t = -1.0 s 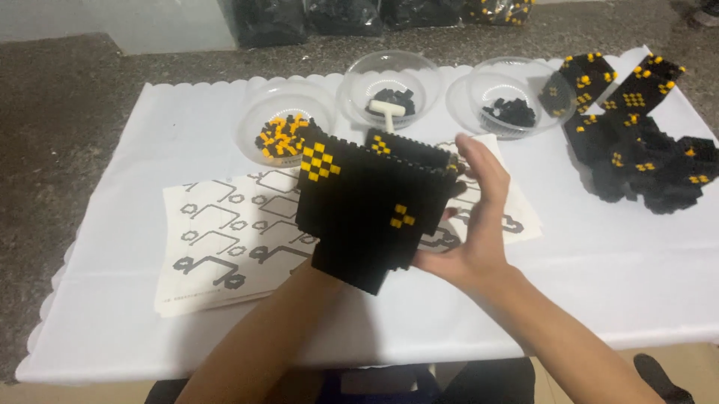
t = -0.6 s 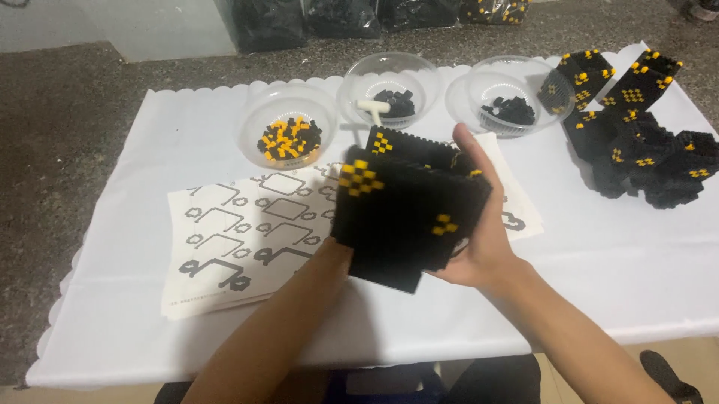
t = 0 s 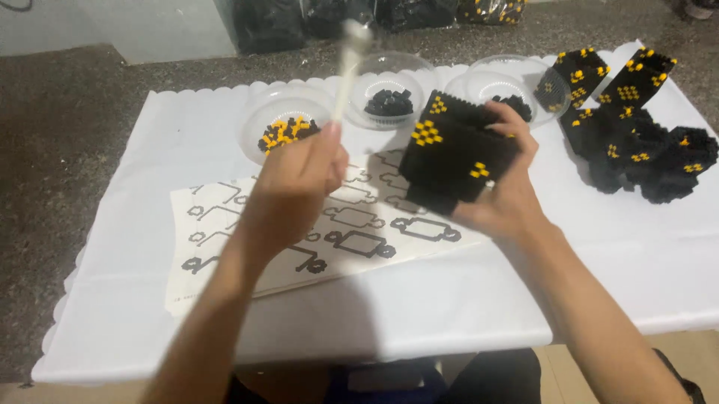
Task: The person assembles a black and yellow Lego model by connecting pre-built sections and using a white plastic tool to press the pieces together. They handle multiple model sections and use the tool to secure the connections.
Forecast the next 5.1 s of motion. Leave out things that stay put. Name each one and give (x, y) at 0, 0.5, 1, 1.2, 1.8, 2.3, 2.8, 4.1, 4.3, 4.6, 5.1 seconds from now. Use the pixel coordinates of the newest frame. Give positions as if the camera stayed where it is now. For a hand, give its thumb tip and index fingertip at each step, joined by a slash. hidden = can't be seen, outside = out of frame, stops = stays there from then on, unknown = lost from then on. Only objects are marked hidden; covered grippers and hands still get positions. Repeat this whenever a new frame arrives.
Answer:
large black and yellow Lego section: (455, 155) (460, 149) (475, 144) (473, 147) (474, 150) (530, 225) (596, 212) (654, 197) (653, 199) (652, 199) (667, 200)
white plastic hammer tool: (346, 81) (433, 108) (459, 97) (455, 104) (485, 82) (407, 127) (492, 124) (569, 85) (620, 106) (667, 100) (689, 134)
left hand: (332, 144)/(337, 159) (387, 118)/(391, 188) (428, 58)/(402, 158) (423, 70)/(393, 162) (435, 97)/(389, 179) (429, 182)/(439, 170) (539, 186)/(520, 175) (552, 132)/(563, 160) (574, 129)/(555, 171) (622, 126)/(597, 174) (656, 141)/(606, 171)
right hand: (432, 201)/(499, 127) (439, 193)/(501, 120) (448, 192)/(523, 115) (450, 193)/(525, 117) (454, 195)/(522, 119) (523, 256)/(568, 178) (608, 255)/(698, 177) (658, 249)/(674, 216) (661, 244)/(675, 217) (661, 243)/(673, 218) (652, 240)/(678, 214)

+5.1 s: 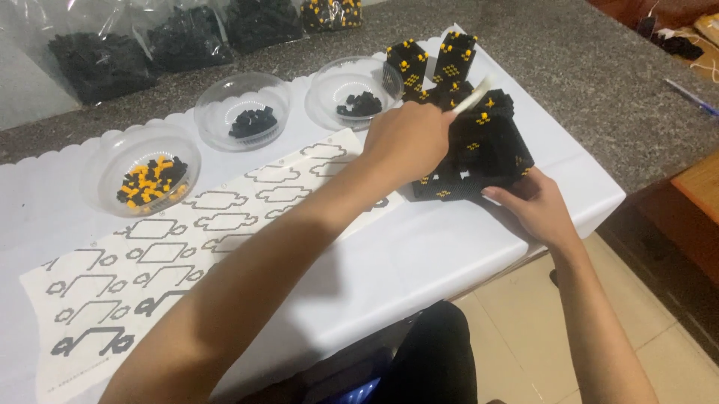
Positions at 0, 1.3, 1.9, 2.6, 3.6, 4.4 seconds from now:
white plastic hammer tool: (466, 103) outside hidden hidden hidden hidden
printed instruction sheet: (213, 245) (213, 245) (215, 262) (232, 250) stops
left hand: (446, 114)/(428, 145) outside (70, 236)/(72, 229) (46, 276)/(63, 265) (63, 271)/(58, 255) (67, 271)/(62, 251)
right hand: (479, 190)/(494, 164) (357, 279)/(345, 247) (306, 224)/(300, 199) (305, 196)/(293, 182) (311, 193)/(296, 187) (322, 147)/(275, 119)

